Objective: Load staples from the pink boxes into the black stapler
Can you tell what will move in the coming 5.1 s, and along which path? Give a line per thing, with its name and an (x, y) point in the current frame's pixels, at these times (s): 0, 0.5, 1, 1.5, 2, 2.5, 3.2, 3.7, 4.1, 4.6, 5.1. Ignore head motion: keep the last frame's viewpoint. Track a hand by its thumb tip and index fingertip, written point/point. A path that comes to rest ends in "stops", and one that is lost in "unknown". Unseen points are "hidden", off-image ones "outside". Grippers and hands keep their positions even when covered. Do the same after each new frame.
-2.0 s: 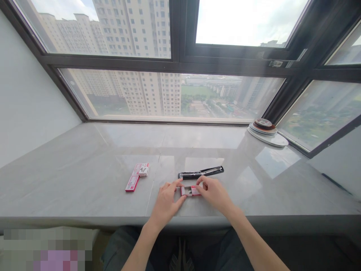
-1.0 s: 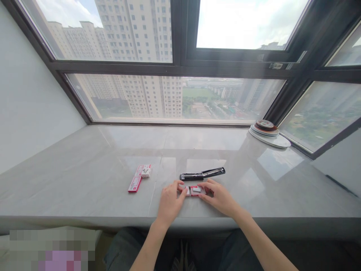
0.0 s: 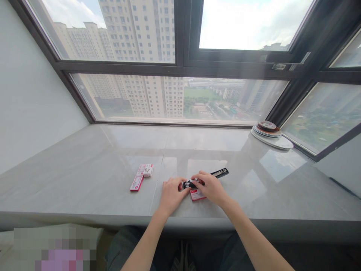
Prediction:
black stapler: (205, 178) (206, 179) (206, 179) (207, 178) (206, 178) (205, 177) (206, 176) (206, 175) (207, 178) (197, 181) (215, 182)
left hand: (190, 188)/(188, 184) (189, 184)/(189, 178) (191, 184)/(193, 184) (190, 184)/(193, 184) (190, 183)/(193, 184) (190, 183)/(193, 184) (191, 183)/(192, 181) (190, 185)/(191, 182) (193, 187)/(193, 183) (194, 187)/(193, 185) (192, 202)/(206, 189)
right hand: (195, 182)/(193, 181) (200, 179)/(198, 179) (198, 181)/(197, 183) (197, 180)/(197, 184) (197, 180)/(197, 184) (196, 179)/(196, 183) (196, 178)/(196, 182) (197, 179)/(195, 183) (221, 174)/(219, 174) (197, 185)/(202, 180) (214, 179)/(216, 178)

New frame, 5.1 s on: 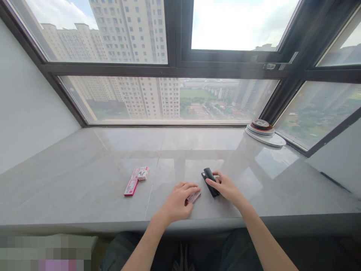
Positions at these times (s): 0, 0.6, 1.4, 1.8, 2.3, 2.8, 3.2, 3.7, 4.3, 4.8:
black stapler: (210, 182) (195, 185) stops
pink staple box with sliding tray: (194, 196) (188, 190) (185, 198) (185, 198) (185, 198) (185, 198) (185, 198) hidden hidden hidden
pink staple box: (131, 187) (131, 187) (157, 193) (177, 188) (188, 195) stops
pink staple box: (136, 173) (136, 173) (136, 173) (136, 173) (136, 173) (135, 181) (134, 182) (187, 189) stops
left hand: (187, 204)/(201, 190) (189, 201)/(188, 178) (159, 203)/(156, 186) (178, 197)/(179, 181) (174, 183)/(177, 171) (138, 190)/(134, 181) (140, 188)/(133, 174) (191, 201)/(190, 177) (191, 203)/(188, 179) (191, 202)/(188, 181)
right hand: (209, 180)/(211, 179) (196, 184)/(194, 179) (196, 184)/(197, 181) (196, 185)/(197, 182) (197, 185)/(197, 182) (196, 185)/(197, 182) (196, 185)/(197, 182) (197, 186)/(197, 182) (201, 185)/(201, 179) (199, 188)/(198, 179)

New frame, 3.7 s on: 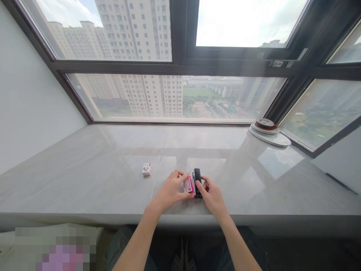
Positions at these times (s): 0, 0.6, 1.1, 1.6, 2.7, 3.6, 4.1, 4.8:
black stapler: (197, 183) (198, 183) (198, 183) (198, 182) (197, 180) (241, 174) stops
pink staple box: (189, 185) (191, 185) (191, 185) (191, 186) (191, 185) (236, 178) stops
small white and pink box: (147, 169) (147, 169) (147, 169) (149, 164) (190, 172) (230, 167) stops
left hand: (193, 197)/(193, 174) (194, 199)/(190, 176) (193, 197)/(190, 178) (153, 165)/(150, 163) (187, 170)/(187, 175) (227, 165)/(222, 169) (186, 187)/(185, 174) (184, 187)/(182, 172)
right hand: (199, 182)/(199, 179) (203, 182)/(203, 176) (201, 185)/(200, 176) (196, 198)/(202, 178) (195, 197)/(195, 185) (245, 185)/(249, 172) (196, 190)/(196, 176) (191, 189)/(195, 173)

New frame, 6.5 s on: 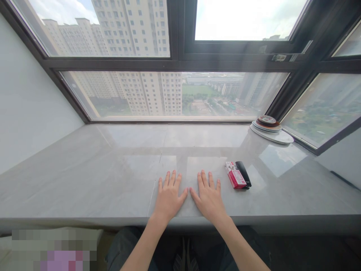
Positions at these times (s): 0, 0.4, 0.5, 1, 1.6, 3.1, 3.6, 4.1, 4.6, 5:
black stapler: (244, 175) (244, 175) (244, 175) (244, 175) (244, 175) (244, 175) (244, 175) (244, 175) (237, 174) (195, 176)
pink staple box: (239, 178) (239, 178) (239, 178) (239, 178) (239, 178) (239, 178) (239, 178) (239, 178) (231, 177) (185, 179)
small white and pink box: (231, 166) (231, 166) (231, 166) (231, 166) (231, 166) (231, 166) (231, 166) (231, 166) (225, 166) (185, 167)

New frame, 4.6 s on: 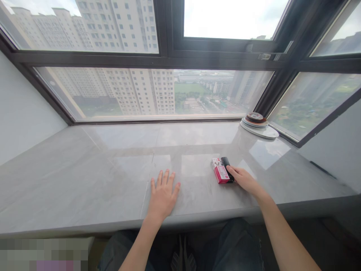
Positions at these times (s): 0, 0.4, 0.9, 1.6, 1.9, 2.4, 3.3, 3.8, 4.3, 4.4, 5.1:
black stapler: (228, 169) (187, 174) (198, 179) (198, 180) (198, 182) (203, 182) (196, 177) stops
pink staple box with sliding tray: hidden hidden (175, 182) (175, 182) (177, 180) (177, 180) (173, 190) (171, 195) (192, 193) (192, 193) (180, 194)
pink staple box: (222, 173) (178, 178) (168, 177) (139, 188) (135, 189) stops
small white and pink box: (217, 163) (178, 166) (177, 167) (177, 167) (177, 166) (178, 160) stops
left hand: (178, 185)/(176, 174) (180, 183)/(172, 169) (170, 178)/(166, 177) (145, 187)/(141, 180) (179, 179)/(176, 167) (180, 182)/(177, 171) (180, 198)/(183, 183) (167, 203)/(166, 194) (182, 201)/(179, 191) (181, 200)/(177, 187) (181, 198)/(179, 192)
right hand: (227, 167)/(226, 175) (190, 172)/(189, 170) (200, 177)/(200, 173) (197, 181)/(202, 170) (197, 183)/(201, 174) (207, 185)/(205, 177) (205, 163)/(199, 161) (208, 189)/(207, 192) (201, 186)/(203, 191) (200, 183)/(201, 183) (179, 185)/(178, 186)

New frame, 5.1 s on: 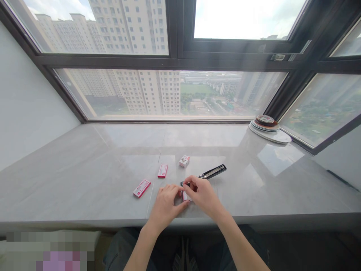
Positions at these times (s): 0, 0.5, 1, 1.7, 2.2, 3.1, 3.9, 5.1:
black stapler: (204, 175) (204, 175) (205, 178) (193, 178) (197, 177) (204, 182) (184, 183) (147, 172)
pink staple box with sliding tray: (186, 196) (196, 196) (197, 194) (196, 194) (154, 191) (172, 181) hidden hidden
pink staple box: (163, 171) (163, 171) (163, 171) (163, 171) (163, 171) (166, 167) (170, 171) (133, 171)
small white and pink box: (184, 161) (184, 161) (184, 161) (184, 161) (184, 161) (184, 161) (177, 173) (140, 170)
left hand: (188, 200)/(185, 194) (182, 196)/(179, 204) (188, 193)/(188, 185) (197, 197)/(196, 189) (159, 191)/(153, 193) (175, 179)/(169, 166) (176, 184)/(177, 174) (151, 184)/(156, 174)
right hand: (186, 187)/(185, 188) (207, 192)/(210, 201) (223, 179)/(224, 170) (193, 181)/(195, 176) (198, 179)/(200, 175) (201, 177)/(202, 179) (184, 186)/(181, 181) (184, 181)/(182, 171)

